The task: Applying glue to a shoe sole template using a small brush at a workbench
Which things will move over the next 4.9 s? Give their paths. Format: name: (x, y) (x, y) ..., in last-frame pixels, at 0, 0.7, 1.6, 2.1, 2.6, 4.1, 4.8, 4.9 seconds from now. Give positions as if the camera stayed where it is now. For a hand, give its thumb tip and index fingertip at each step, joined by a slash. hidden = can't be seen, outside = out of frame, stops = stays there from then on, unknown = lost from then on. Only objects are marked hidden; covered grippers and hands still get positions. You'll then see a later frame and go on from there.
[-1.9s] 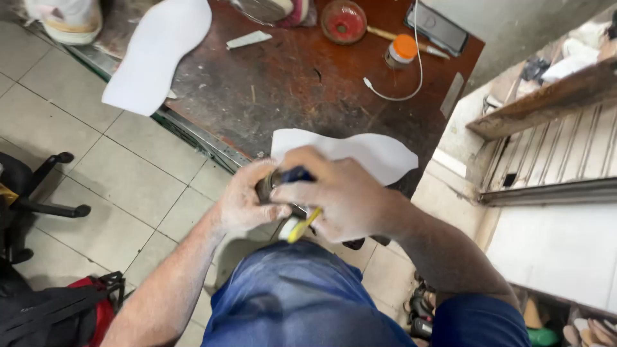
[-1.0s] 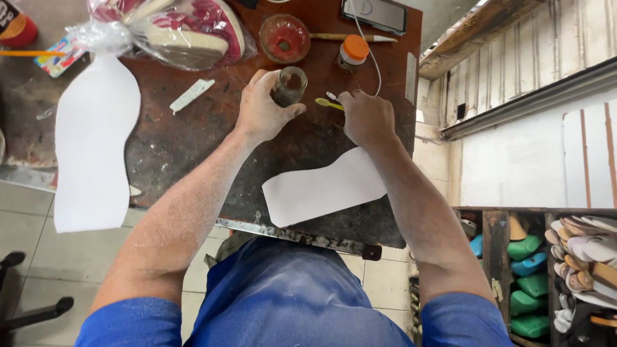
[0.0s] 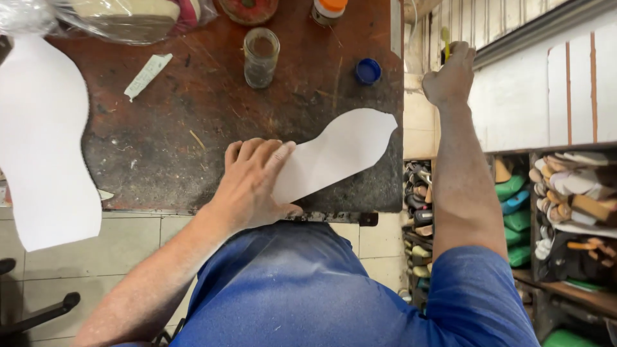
clear glass jar: (260, 58) (260, 58) (260, 58) (260, 58) (260, 58) (303, 65) (294, 72) (294, 72)
yellow and blue toothbrush: (447, 48) (419, 181) (400, 215) (404, 213) (430, 201) (296, 51) (401, 149) (408, 168)
smaller white sole template: (323, 161) (303, 171) (305, 173) (314, 171) (325, 171) stops
left hand: (301, 213)/(292, 143) (257, 215)/(266, 159) (262, 223)/(263, 175) (281, 210)/(273, 172) (286, 180)/(261, 121) (303, 93)/(279, 38) (282, 156)/(258, 88) (284, 215)/(279, 138)
right hand: (433, 77)/(449, 50) (407, 187)/(410, 175) (376, 227)/(399, 189) (371, 226)/(400, 187) (428, 220)/(433, 194) (308, 47)/(297, 39) (414, 171)/(412, 160) (418, 185)/(416, 179)

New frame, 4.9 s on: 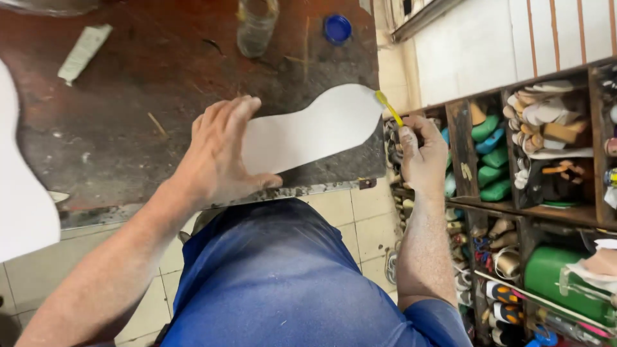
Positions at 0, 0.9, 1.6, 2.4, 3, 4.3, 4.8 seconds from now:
yellow and blue toothbrush: (394, 114) (368, 130) (357, 133) (379, 125) (378, 135) (376, 141) (338, 124)
left hand: (276, 183)/(255, 101) (258, 180)/(250, 126) (256, 179)/(253, 144) stops
right hand: (407, 129)/(403, 124) (374, 138)/(374, 142) (363, 143)/(365, 145) (386, 133)/(389, 135) (386, 144)/(386, 146) (386, 146)/(388, 159) (342, 136)/(345, 136)

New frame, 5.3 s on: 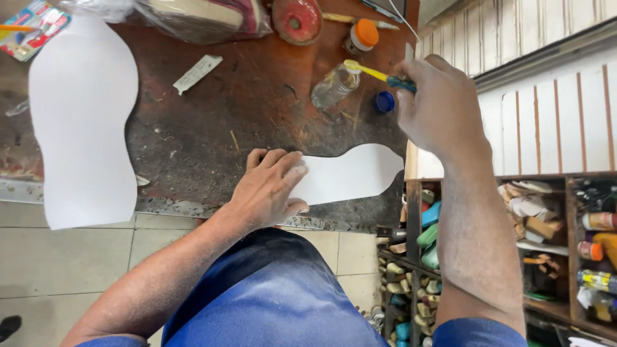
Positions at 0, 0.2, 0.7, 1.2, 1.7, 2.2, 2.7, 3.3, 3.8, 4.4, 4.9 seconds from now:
yellow and blue toothbrush: (378, 75) (361, 72) (345, 73) (374, 70) (378, 185) (374, 170) (359, 178) (370, 184) (383, 202) (364, 205) (403, 176)
smaller white sole template: (342, 177) (338, 178) (330, 176) (328, 172) (340, 178) (342, 179) (340, 175) stops
left hand: (304, 210)/(304, 173) (304, 210)/(302, 170) (291, 214)/(301, 169) (291, 211)/(294, 169) (293, 211)/(298, 169) stops
right hand: (400, 94)/(393, 75) (372, 72)/(372, 66) (347, 73)/(341, 64) (398, 67)/(398, 68) (395, 204)/(395, 187) (386, 189)/(380, 174) (365, 189)/(365, 188) (371, 189)/(374, 191) (387, 208)/(388, 216) (368, 210)/(368, 218) (404, 186)/(407, 189)

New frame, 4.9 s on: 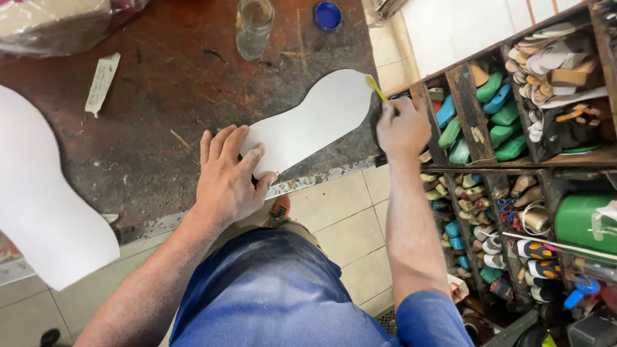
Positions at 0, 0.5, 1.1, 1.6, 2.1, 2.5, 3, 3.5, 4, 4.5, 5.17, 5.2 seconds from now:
yellow and blue toothbrush: (380, 93) (341, 109) (351, 91) (335, 155) (379, 92) (372, 92) (294, 14) (279, 8) (264, 1) (315, 135) (330, 121) (325, 121)
smaller white sole template: (308, 124) (307, 123) (306, 125) (309, 124) (309, 124) (308, 126) (301, 130) (293, 132) (296, 134) (299, 136) (301, 131) (302, 131)
left hand: (272, 179)/(260, 151) (271, 176)/(259, 148) (270, 177)/(258, 149) (270, 178)/(257, 150) (270, 179)/(258, 149) (272, 179)/(260, 149) (269, 178)/(244, 134) (270, 181)/(244, 135) (270, 184)/(244, 138) (266, 183)/(244, 137) (264, 185)/(239, 141) (264, 184)/(239, 142)
right hand: (386, 105)/(390, 107) (344, 119)/(348, 118) (357, 101)/(359, 106) (337, 161)/(344, 165) (384, 102)/(389, 107) (379, 103)/(382, 109) (325, 30)/(313, 9) (263, 9)/(250, 8) outside (334, 144)/(336, 142) (337, 138)/(335, 133) (336, 135)/(333, 131)

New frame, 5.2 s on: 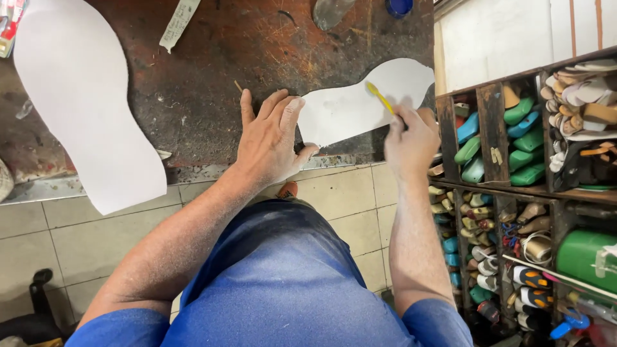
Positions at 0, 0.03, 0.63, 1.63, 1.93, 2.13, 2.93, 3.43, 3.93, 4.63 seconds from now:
yellow and blue toothbrush: (386, 103) (380, 102) (388, 113) (394, 128) (383, 115) (359, 135) (411, 77) (326, 115) (414, 122) (411, 104)
right hand: (389, 121)/(388, 116) (388, 119)/(386, 114) (396, 122)/(397, 125) (400, 133)/(404, 142) (388, 119)/(395, 130) (365, 136)/(375, 144) (414, 87)/(423, 88) (332, 125)/(340, 130) (423, 127)/(427, 135) (410, 110)/(419, 116)

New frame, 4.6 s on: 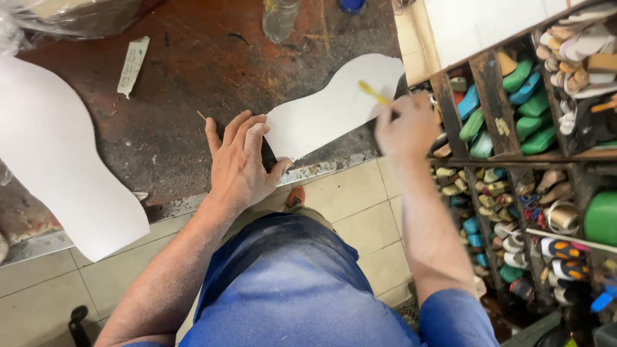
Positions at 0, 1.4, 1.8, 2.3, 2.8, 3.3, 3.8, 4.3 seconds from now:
yellow and blue toothbrush: (380, 99) (277, 5) outside (334, 75) (316, 121) (303, 101) (287, 125) (320, 147)
smaller white sole template: (333, 109) (313, 113) (316, 113) (316, 114) (319, 109) (319, 106) (322, 105) (323, 113)
left hand: (287, 165)/(266, 130) (282, 161)/(257, 122) (281, 160)/(257, 120) (281, 158)/(256, 121) (280, 160)/(253, 120) (280, 161)/(252, 119) (277, 162)/(251, 117) (261, 161)/(258, 119)
right hand: (380, 106)/(390, 110) outside outside (350, 92)/(358, 72) (328, 129)/(331, 126) (312, 109)/(319, 109) (297, 126)/(305, 127) (329, 148)/(335, 146)

